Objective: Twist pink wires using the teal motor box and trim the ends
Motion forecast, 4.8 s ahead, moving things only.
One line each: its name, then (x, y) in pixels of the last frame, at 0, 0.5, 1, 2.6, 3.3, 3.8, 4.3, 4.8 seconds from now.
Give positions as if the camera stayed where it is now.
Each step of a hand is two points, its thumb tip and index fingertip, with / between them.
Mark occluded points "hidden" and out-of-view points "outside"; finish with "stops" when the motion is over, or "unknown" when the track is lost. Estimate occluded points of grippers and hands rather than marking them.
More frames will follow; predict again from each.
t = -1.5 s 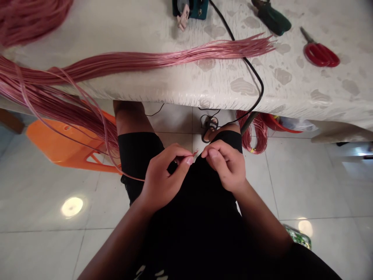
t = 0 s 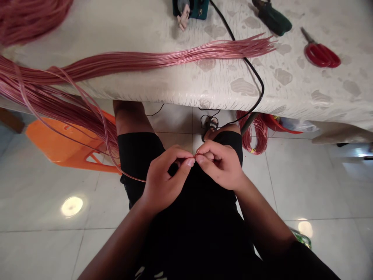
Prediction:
single pink wire: (124, 173) (125, 173) (125, 173) (106, 136) (102, 130) (100, 127) (108, 147) (114, 159)
right hand: (196, 158)/(200, 163) (198, 159)/(205, 168) (198, 160)/(205, 168) (219, 125)/(217, 130) (220, 126)/(217, 128) (222, 126)/(218, 127) (189, 164)/(185, 166) (189, 164)/(185, 168)

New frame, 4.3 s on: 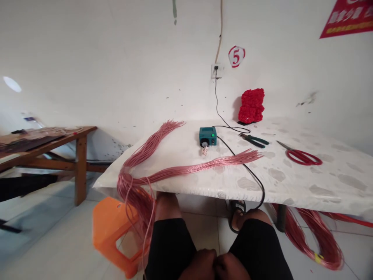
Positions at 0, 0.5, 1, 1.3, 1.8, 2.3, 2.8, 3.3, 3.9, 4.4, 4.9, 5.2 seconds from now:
single pink wire: (147, 229) (147, 244) (144, 258) (142, 267) (141, 264) (148, 262) (170, 254) (171, 256) (173, 257) (172, 257) (166, 255) (165, 253)
right hand: (219, 267)/(215, 271) (220, 268)/(215, 275) (219, 262)/(218, 270) (215, 252)/(218, 260) (219, 251)/(218, 257) (222, 252)/(221, 257) (231, 250)/(228, 253) (229, 258)/(233, 269) (233, 258)/(239, 276) (235, 264)/outside (230, 268)/outside (231, 270)/outside

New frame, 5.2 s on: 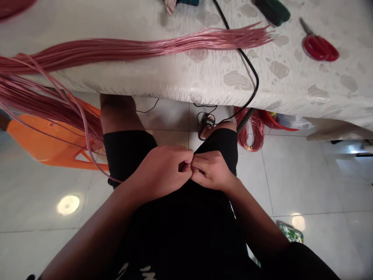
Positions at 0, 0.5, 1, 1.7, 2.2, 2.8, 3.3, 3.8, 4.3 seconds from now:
single pink wire: (99, 168) (97, 170) (99, 172) (103, 176) (109, 170) (107, 169) (114, 162) stops
left hand: (183, 166)/(178, 171) (182, 168)/(178, 173) (182, 170)/(176, 172) (181, 166)/(176, 168) (164, 153)/(157, 155) (180, 154)/(180, 157) (191, 151)/(194, 152) (182, 150)/(188, 154) (186, 157)/(189, 169)
right hand: (191, 167)/(196, 175) (191, 168)/(189, 172) (188, 170)/(191, 175) (186, 167)/(190, 175) (202, 154)/(197, 165) (197, 151)/(192, 164) (210, 141)/(202, 148) (206, 145)/(196, 146) (196, 145)/(180, 145)

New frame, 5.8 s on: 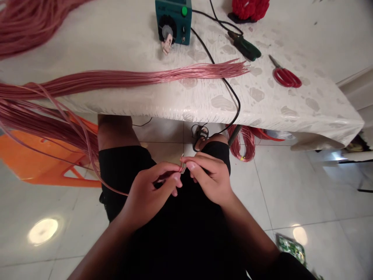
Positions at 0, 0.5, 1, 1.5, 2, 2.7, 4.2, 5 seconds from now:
left hand: (179, 174)/(183, 173) (173, 165)/(185, 163) (181, 170)/(190, 173) (182, 169)/(190, 174) (176, 167)/(182, 166) (181, 172)/(186, 173) (184, 185)/(186, 196) (183, 179)/(179, 193)
right hand: (189, 165)/(178, 161) (189, 162)/(179, 159) (191, 160)/(180, 158) (201, 159)/(194, 158) (191, 166)/(190, 164) (189, 167)/(190, 176) (193, 176)/(197, 188) (189, 176)/(195, 189)

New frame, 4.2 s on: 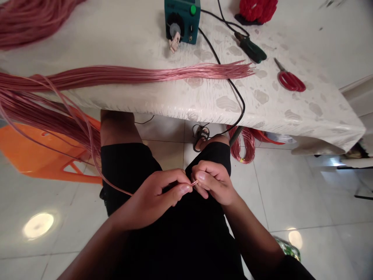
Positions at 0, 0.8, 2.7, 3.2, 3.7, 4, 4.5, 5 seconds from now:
single pink wire: (108, 184) (106, 186) outside hidden outside (23, 159) (124, 39) (146, 58)
left hand: (187, 183)/(189, 195) (186, 178)/(181, 191) (169, 227)/(161, 226) unknown

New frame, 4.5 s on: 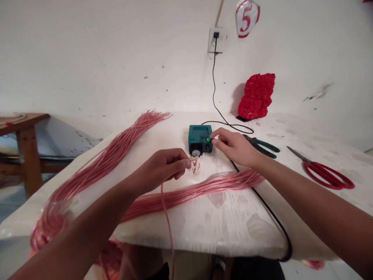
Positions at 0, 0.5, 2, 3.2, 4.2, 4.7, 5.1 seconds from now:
single pink wire: (167, 218) (178, 177) (176, 180) (176, 179) (177, 181) (177, 180) (177, 178)
left hand: (191, 161)/(188, 170) (185, 137)/(183, 141) (187, 149)/(184, 153) (188, 149)/(183, 153) (187, 146)/(185, 151) stops
right hand: (215, 140)/(212, 140) (208, 140)/(206, 135) stops

